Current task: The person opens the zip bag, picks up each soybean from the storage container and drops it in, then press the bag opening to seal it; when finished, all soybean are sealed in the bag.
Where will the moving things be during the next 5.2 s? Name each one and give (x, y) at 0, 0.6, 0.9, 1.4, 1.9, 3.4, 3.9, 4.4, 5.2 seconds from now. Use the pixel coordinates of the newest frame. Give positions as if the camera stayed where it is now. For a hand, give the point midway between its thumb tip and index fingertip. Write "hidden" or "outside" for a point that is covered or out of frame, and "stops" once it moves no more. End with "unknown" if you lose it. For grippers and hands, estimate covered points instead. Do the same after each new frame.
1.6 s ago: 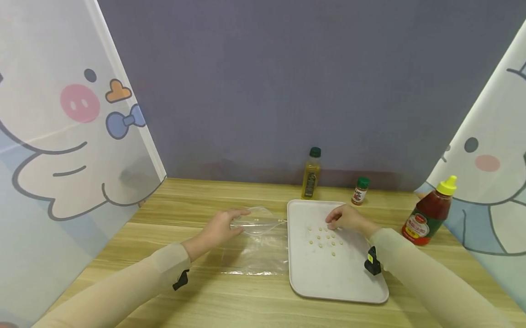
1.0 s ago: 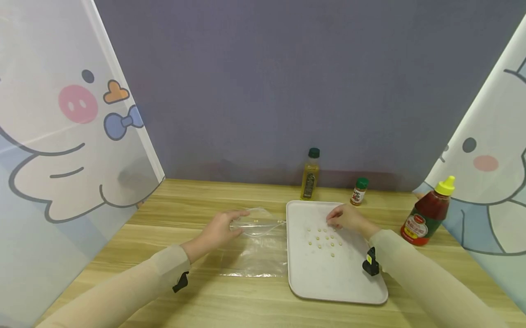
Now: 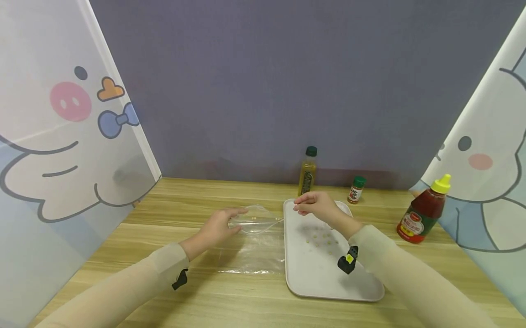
soybean: (295, 208) (267, 213) (266, 214) (264, 212) hidden hidden hidden hidden hidden
soybean: hidden hidden hidden hidden hidden (331, 227) (331, 227) (328, 213) (274, 205)
right hand: (295, 209) (266, 217) (264, 217) (264, 217) (267, 213) (335, 233) (334, 232) (330, 217) (274, 208)

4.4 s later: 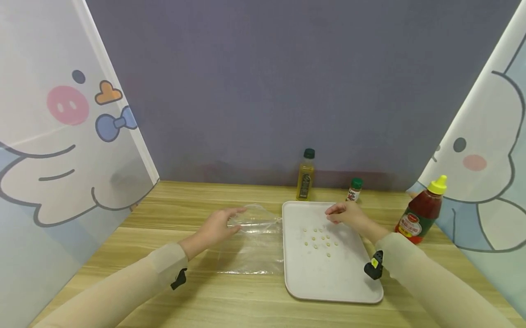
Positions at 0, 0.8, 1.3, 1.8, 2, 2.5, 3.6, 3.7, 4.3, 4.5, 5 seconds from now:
soybean: (326, 215) (273, 208) (260, 214) hidden hidden hidden hidden hidden hidden hidden hidden
soybean: (305, 231) hidden hidden hidden hidden hidden (303, 229) (303, 227) (286, 216) (276, 213) (260, 214)
right hand: (328, 219) (272, 211) (258, 219) (264, 215) (271, 212) (302, 219) (306, 232) (305, 230) (286, 219) (275, 217) (257, 219)

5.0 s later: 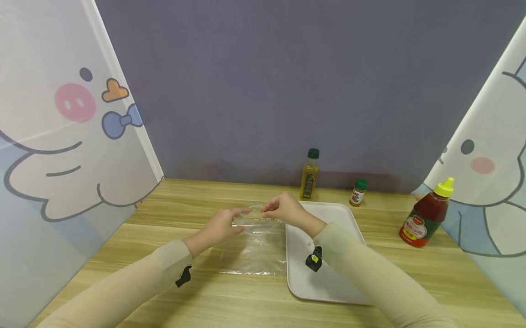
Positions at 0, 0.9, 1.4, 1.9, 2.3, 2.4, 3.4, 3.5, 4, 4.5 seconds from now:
soybean: hidden hidden (319, 231) (319, 230) (319, 230) (319, 229) (279, 208) (273, 210) (269, 213) hidden
right hand: (260, 218) (299, 214) (323, 233) (321, 236) (322, 233) (321, 231) (278, 212) (272, 213) (269, 215) (297, 217)

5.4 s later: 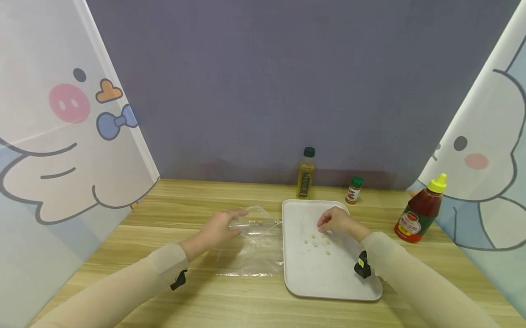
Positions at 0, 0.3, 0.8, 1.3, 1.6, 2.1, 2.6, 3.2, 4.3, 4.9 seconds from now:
soybean: (319, 228) (319, 227) (308, 211) (285, 207) (269, 211) (264, 210) hidden hidden hidden hidden
soybean: (328, 236) (328, 236) (328, 236) (328, 236) (328, 236) (328, 236) (328, 236) (328, 236) (327, 235) (322, 223)
right hand: (321, 232) (321, 231) (310, 214) (285, 208) (267, 213) (262, 212) (286, 208) (317, 221) (330, 240) (325, 226)

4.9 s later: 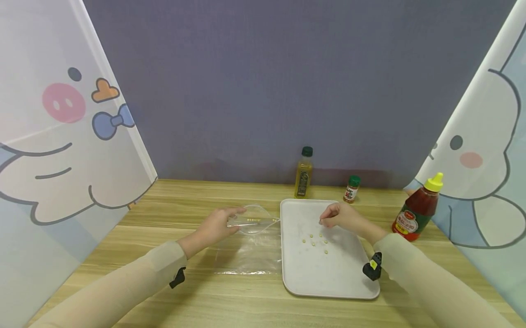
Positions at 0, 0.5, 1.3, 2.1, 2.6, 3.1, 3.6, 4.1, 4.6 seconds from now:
soybean: (321, 222) (299, 211) (262, 211) hidden hidden hidden hidden hidden hidden
soybean: (321, 236) (321, 236) (321, 236) (321, 236) (321, 236) (320, 235) (321, 234) (316, 224) (300, 214)
right hand: (323, 225) (302, 213) (260, 213) (299, 213) (321, 231) (323, 240) (323, 238) (318, 227) (304, 215)

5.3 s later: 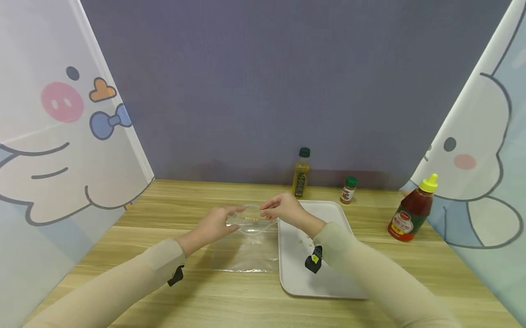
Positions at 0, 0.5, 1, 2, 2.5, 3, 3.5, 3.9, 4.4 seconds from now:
soybean: (309, 236) (309, 236) (309, 236) (306, 235) (308, 233) (296, 213) (275, 209) (263, 211) hidden
right hand: (260, 215) (269, 212) (295, 220) (309, 242) (310, 235) (298, 214) (273, 211) (261, 214) (274, 211)

